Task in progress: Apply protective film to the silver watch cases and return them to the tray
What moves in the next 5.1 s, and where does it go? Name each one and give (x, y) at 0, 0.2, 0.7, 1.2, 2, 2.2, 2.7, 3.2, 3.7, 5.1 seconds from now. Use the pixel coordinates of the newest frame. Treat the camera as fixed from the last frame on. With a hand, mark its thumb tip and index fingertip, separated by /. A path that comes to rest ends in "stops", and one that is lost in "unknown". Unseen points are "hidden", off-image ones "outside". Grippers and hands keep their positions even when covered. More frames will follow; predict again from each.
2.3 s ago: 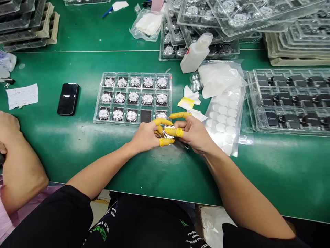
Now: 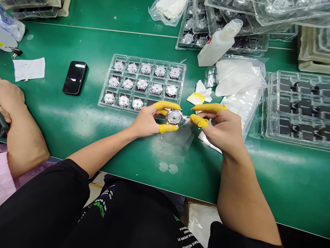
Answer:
left hand: (176, 131)/(179, 110) (175, 129)/(178, 110) (172, 128)/(178, 111) (173, 130)/(175, 112) (173, 133)/(176, 116) stops
right hand: (189, 117)/(192, 119) (189, 117)/(190, 115) (190, 123)/(186, 120) (207, 122)/(214, 119) (173, 120)/(177, 119) (172, 118)/(176, 119) (171, 118)/(177, 120) (171, 118)/(175, 119) (198, 105)/(204, 105) (170, 117)/(174, 122)

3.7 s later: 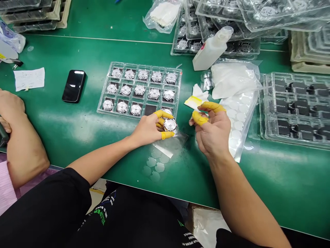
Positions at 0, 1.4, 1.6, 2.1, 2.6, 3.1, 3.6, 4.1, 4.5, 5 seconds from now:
silver watch case: (170, 125) (169, 126) (169, 125) (170, 125) (153, 110) stops
silver watch case: (136, 110) (136, 110) (136, 110) (136, 110) (136, 110) (136, 110) (136, 109) (171, 121) (174, 133) (173, 128)
left hand: (173, 136)/(172, 120) (170, 136)/(174, 121) (170, 136)/(173, 120) (171, 137)/(174, 115) (178, 143)/(172, 138) (173, 139)/(172, 137) (171, 137)/(172, 135) (176, 138)/(175, 124) (172, 144)/(179, 126) (171, 139)/(175, 123)
right hand: (196, 110)/(202, 109) (168, 122)/(173, 127) (176, 115)/(176, 128) (171, 124)/(175, 123) (156, 107)/(159, 108) (143, 110)/(139, 107) (147, 109)/(141, 105) (168, 119)/(176, 103) (171, 136)/(177, 115) (200, 115)/(205, 118)

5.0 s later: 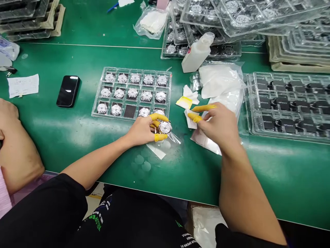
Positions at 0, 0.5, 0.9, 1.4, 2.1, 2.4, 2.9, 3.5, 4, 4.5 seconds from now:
silver watch case: (165, 127) (160, 125) (162, 125) (160, 125) (165, 123) (166, 126) (167, 128) (167, 127) (167, 132) (170, 134)
crumpled white wipe: (191, 119) (164, 137) (165, 136) (164, 137) (186, 113) stops
metal tweezers: (174, 138) hidden hidden hidden (178, 129) hidden hidden hidden hidden hidden
left hand: (165, 138)/(167, 123) (163, 136)/(167, 121) (164, 136)/(166, 119) (164, 136)/(166, 120) (167, 134)/(165, 117) (167, 136)/(168, 119) (166, 137)/(170, 123) (167, 136)/(170, 122) (165, 138)/(172, 126) (168, 143)/(175, 129)
right hand: (191, 114)/(196, 117) (167, 126)/(164, 125) (170, 122)/(167, 121) (167, 125)/(166, 125) (180, 115)/(181, 108) (173, 128)/(172, 127) (175, 126)/(172, 126) (176, 126)/(173, 124) (179, 129)/(172, 129) (175, 123)/(182, 131)

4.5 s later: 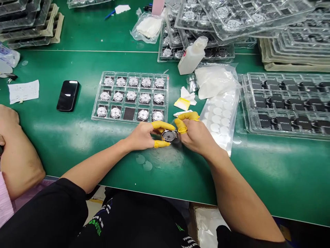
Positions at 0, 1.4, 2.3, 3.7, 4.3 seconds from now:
silver watch case: (169, 136) (164, 129) stops
left hand: (168, 145)/(174, 130) (165, 139)/(167, 122) stops
right hand: (174, 124)/(181, 132) (165, 126)/(168, 129) (167, 126)/(168, 129) (159, 129)/(164, 130) (162, 129)/(165, 119)

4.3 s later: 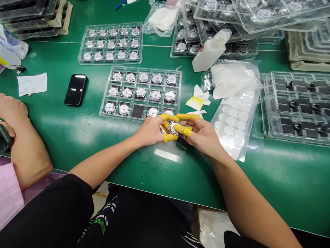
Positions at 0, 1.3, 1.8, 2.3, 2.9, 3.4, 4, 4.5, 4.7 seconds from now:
silver watch case: (174, 128) hidden hidden (138, 110) stops
silver watch case: (124, 110) (124, 110) (121, 108) (172, 124) (171, 122) (172, 125) (172, 126) (171, 123) (171, 123)
crumpled white wipe: (196, 113) (196, 113) (196, 113) (196, 113) (196, 113) (196, 113) (181, 121) (175, 120) (172, 118)
left hand: (174, 137)/(177, 122) (170, 131)/(178, 129) (170, 130)/(176, 126) (178, 138)/(178, 119) (176, 134)/(174, 119) (175, 137)/(177, 119) (175, 136)/(176, 119) stops
right hand: (173, 129)/(176, 118) (128, 108)/(125, 102) (122, 107)/(122, 102) (171, 126)/(177, 116) (174, 122)/(175, 120) (176, 122)/(178, 123) (182, 120)/(183, 117) (174, 124)/(176, 123) (174, 123)/(176, 122)

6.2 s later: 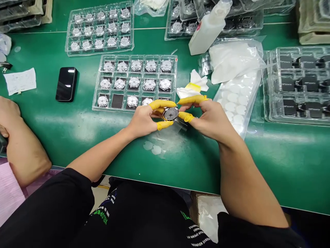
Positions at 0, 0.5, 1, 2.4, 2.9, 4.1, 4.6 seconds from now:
silver watch case: (171, 114) (167, 109) (167, 111) (169, 113) (168, 114) (116, 103) hidden
left hand: (172, 125)/(173, 107) (170, 122)/(170, 101) (169, 123)/(170, 102) (170, 125)/(171, 107) (169, 127)/(172, 107) (164, 118)/(169, 108) unknown
right hand: (179, 115)/(179, 111) (183, 113)/(183, 111) (183, 109)/(186, 107) (210, 88)/(208, 97) (161, 121)/(169, 115) (115, 102)/(119, 100) (105, 101)/(102, 95)

